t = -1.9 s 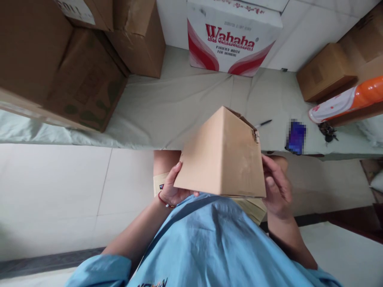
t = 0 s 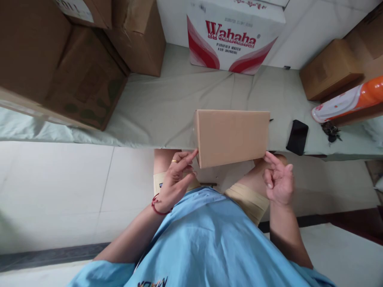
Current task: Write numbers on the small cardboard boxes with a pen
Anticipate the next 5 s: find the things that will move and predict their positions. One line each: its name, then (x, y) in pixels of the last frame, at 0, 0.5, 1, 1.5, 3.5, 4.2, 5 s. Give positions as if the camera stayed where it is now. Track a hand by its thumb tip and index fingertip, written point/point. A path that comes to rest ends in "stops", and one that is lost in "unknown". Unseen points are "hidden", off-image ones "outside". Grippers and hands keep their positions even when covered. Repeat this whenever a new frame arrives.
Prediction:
small cardboard box with torn corner: (232, 138) (232, 141) (221, 158) (224, 157) (235, 122) (235, 126) (233, 136)
pen with black grip: (271, 120) (271, 120) (271, 120) (271, 120) (271, 120) (279, 114) (305, 97)
left hand: (198, 172)/(198, 151) (200, 168)/(196, 140) (174, 150)/(185, 146) (185, 157)/(184, 149) (243, 156)/(247, 147) (245, 158)/(263, 137) (245, 167)/(262, 153)
right hand: (292, 164)/(267, 154) (289, 186)/(278, 163) (225, 213)/(210, 202) (243, 193)/(247, 171) (269, 113)/(270, 115) unknown

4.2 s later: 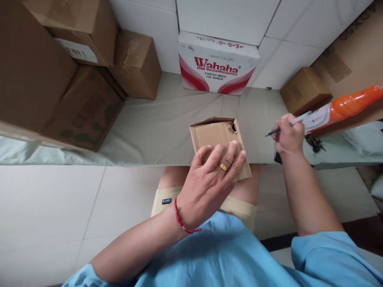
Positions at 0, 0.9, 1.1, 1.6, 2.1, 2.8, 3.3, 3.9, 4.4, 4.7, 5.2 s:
small cardboard box with torn corner: (219, 145) (219, 154) stops
pen with black grip: (259, 134) (273, 129) (266, 129) hidden hidden hidden hidden hidden hidden hidden hidden
left hand: (231, 174)/(244, 154) (231, 184)/(245, 170) stops

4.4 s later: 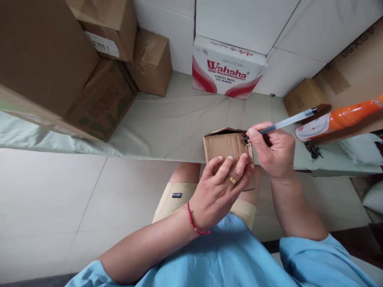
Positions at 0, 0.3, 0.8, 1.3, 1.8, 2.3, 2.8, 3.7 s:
small cardboard box with torn corner: (228, 151) (228, 152) (228, 152) (229, 148) (229, 138) stops
pen with black grip: (281, 124) (280, 124) (305, 123) (260, 140) (254, 135) stops
black smartphone: (294, 153) (294, 153) (294, 153) (294, 153) (285, 150) (285, 149) (284, 149) (276, 145)
left hand: (239, 181)/(252, 168) (240, 180)/(253, 167) (239, 180)/(253, 166) (238, 175)/(250, 161) (240, 160)/(246, 148) (238, 164)/(245, 153) (234, 166)/(244, 154) (233, 165)/(244, 153)
right hand: (250, 130)/(247, 138) (250, 130)/(247, 139) (271, 125)/(265, 133) (252, 143)/(259, 150) (279, 154)/(294, 156) (276, 155)/(291, 160) unknown

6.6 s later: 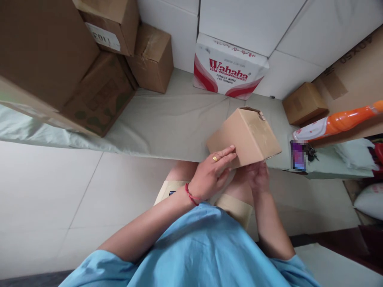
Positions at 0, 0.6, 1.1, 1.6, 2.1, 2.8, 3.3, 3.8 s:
small cardboard box with torn corner: (244, 140) (219, 154) (218, 153) (235, 147) (239, 147) (257, 140) (298, 102) (294, 105)
left hand: (229, 168)/(239, 157) (232, 177)/(242, 169) (233, 172)/(240, 163) (201, 163)/(205, 163) (223, 178)/(226, 162) (204, 178)/(208, 167) (179, 177)/(183, 176) (163, 156)/(164, 151)

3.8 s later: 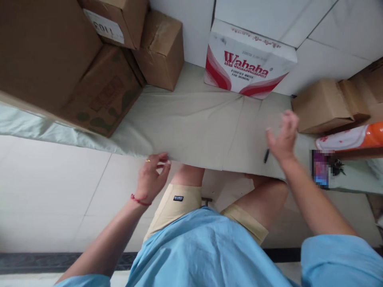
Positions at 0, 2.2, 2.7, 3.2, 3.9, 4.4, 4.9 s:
long cardboard box with white label: (117, 21) hidden hidden (183, 58) (234, 155) (243, 160) (251, 162)
right hand: (267, 132)/(277, 116) (237, 155)/(234, 154) (237, 155)/(234, 154) (237, 155)/(235, 154) (247, 154)/(244, 149) (246, 155)/(243, 145) (244, 156)/(243, 145)

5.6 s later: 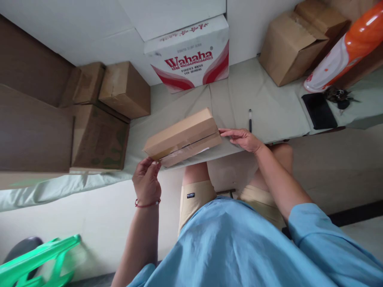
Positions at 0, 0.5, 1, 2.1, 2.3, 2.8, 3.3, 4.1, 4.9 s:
pen with black grip: (250, 121) (250, 121) (250, 121) (250, 121) (250, 121) (250, 121) (256, 103) (236, 117) (236, 120)
long cardboard box with white label: (183, 139) (182, 135) (206, 127) (196, 142) (195, 142) (196, 146) (192, 147) stops
left hand: (157, 161)/(151, 160) (160, 161)/(154, 158) (198, 175)/(199, 159) (165, 160)/(159, 156) (168, 160)/(162, 155) (180, 166)/(173, 155) (208, 159)/(214, 147) (215, 152)/(224, 137) (215, 150)/(222, 138)
right hand: (229, 142)/(221, 136) (229, 145)/(220, 136) (233, 129)/(235, 122) (237, 131)/(231, 120) (235, 130)/(231, 119) (248, 119)/(250, 121) (248, 108)/(256, 115) (220, 118)/(224, 124) (222, 120)/(224, 125)

